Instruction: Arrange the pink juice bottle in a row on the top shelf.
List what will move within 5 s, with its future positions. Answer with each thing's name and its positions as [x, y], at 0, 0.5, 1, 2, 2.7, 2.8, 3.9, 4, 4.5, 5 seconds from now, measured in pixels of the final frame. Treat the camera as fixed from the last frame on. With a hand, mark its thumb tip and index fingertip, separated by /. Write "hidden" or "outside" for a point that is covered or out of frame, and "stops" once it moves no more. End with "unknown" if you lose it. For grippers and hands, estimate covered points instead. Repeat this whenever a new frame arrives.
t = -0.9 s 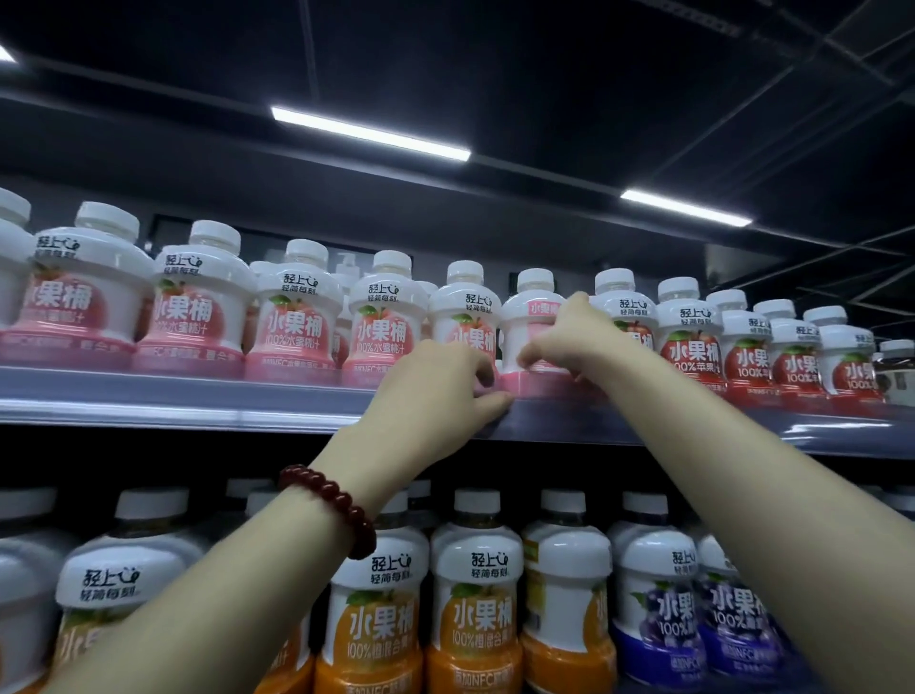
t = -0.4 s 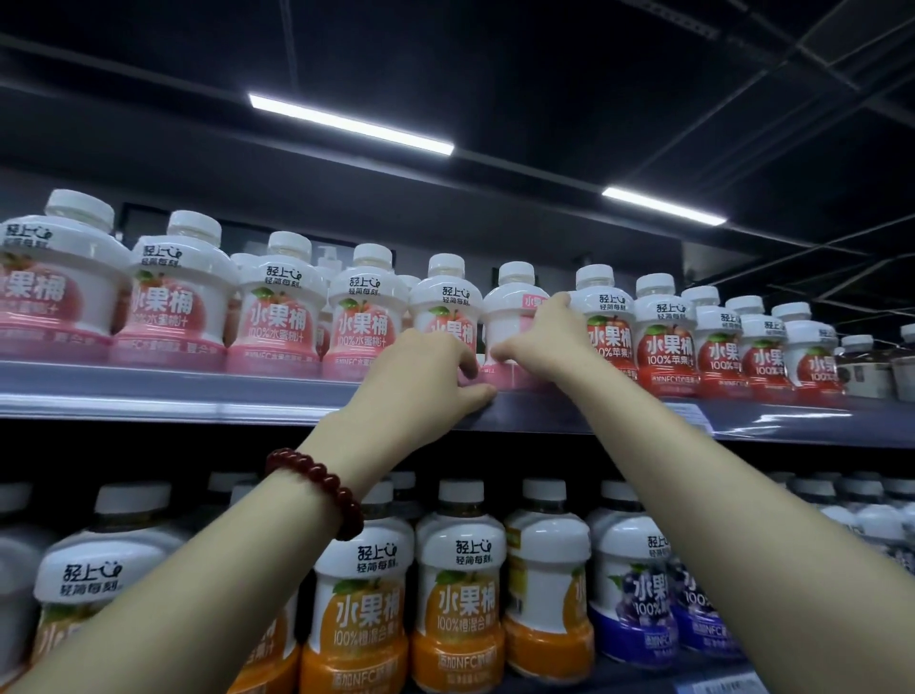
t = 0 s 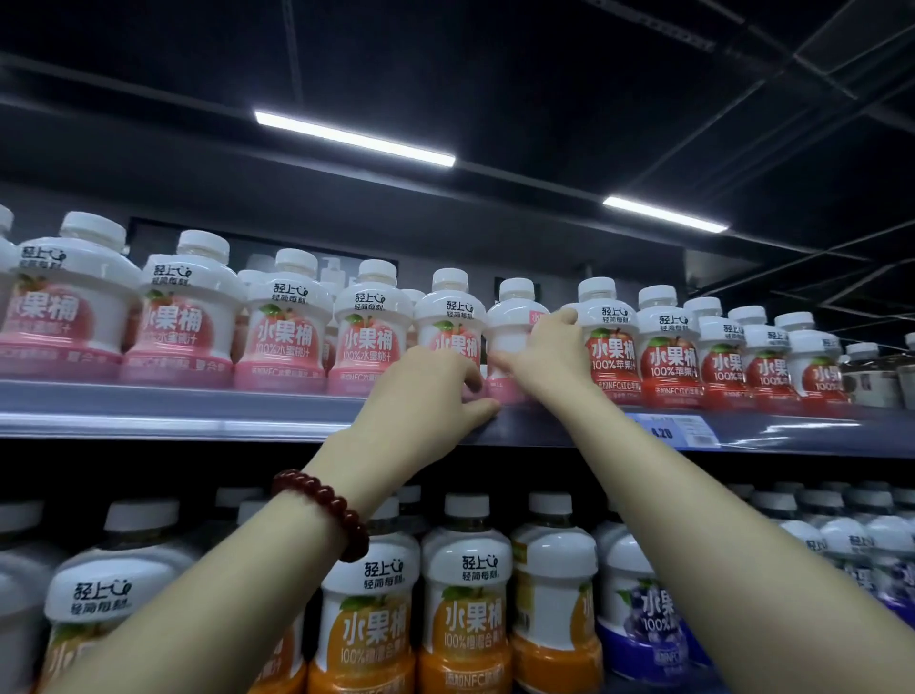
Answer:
pink juice bottle: [370, 331] [370, 331] [370, 331] [370, 331] [370, 331] [370, 331] [370, 331] [370, 331] [346, 333] [348, 330]
left hand: [500, 399]/[483, 387] [499, 397]/[485, 381] [498, 395]/[483, 375] [499, 397]/[485, 377] [488, 319]/[474, 328] [466, 259]/[450, 267] [459, 227]/[439, 251] [397, 218]/[382, 235] [295, 244]/[287, 257] [307, 255]/[313, 267]
right hand: [496, 352]/[552, 332] [488, 364]/[532, 343] [481, 282]/[525, 285] [499, 285]/[510, 305] [513, 271]/[519, 281] [514, 274]/[523, 291] [501, 223]/[512, 252] [470, 199]/[477, 233] [336, 253]/[354, 265] [346, 259]/[356, 277]

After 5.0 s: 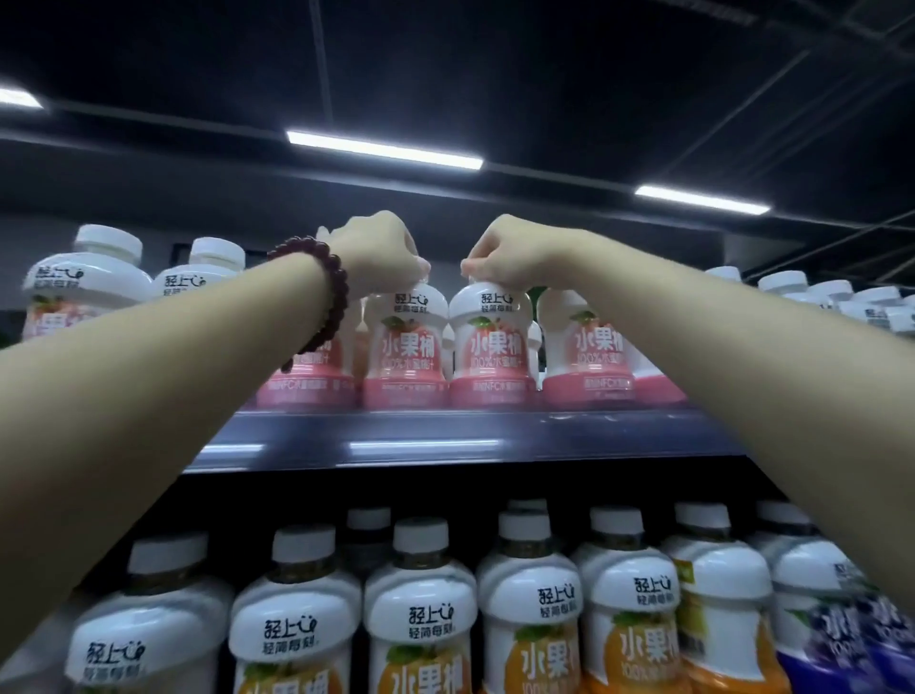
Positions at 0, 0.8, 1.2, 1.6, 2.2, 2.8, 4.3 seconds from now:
pink juice bottle: [490, 341] [505, 327] [503, 330] [499, 331] [486, 299] stops
pink juice bottle: [317, 358] [317, 358] [317, 358] [317, 358] [309, 329] [314, 330] [319, 335]
pink juice bottle: [203, 279] [203, 279] [203, 279] [203, 279] [195, 328] [190, 321] [191, 320]
pink juice bottle: [86, 293] [86, 293] [86, 293] [86, 293] [86, 293] [86, 293] [59, 312]
left hand: [422, 265]/[423, 277] [426, 229]/[428, 246] [418, 229]/[419, 244] [407, 225]/[413, 234] [209, 241]/[208, 233] [227, 227]/[241, 232] [94, 217]/[69, 255]
right hand: [461, 266]/[465, 284] [469, 248]/[464, 267] [476, 253]/[488, 268] [463, 246]/[465, 270] [277, 229]/[299, 256] [280, 240]/[316, 262] [149, 223]/[188, 248]

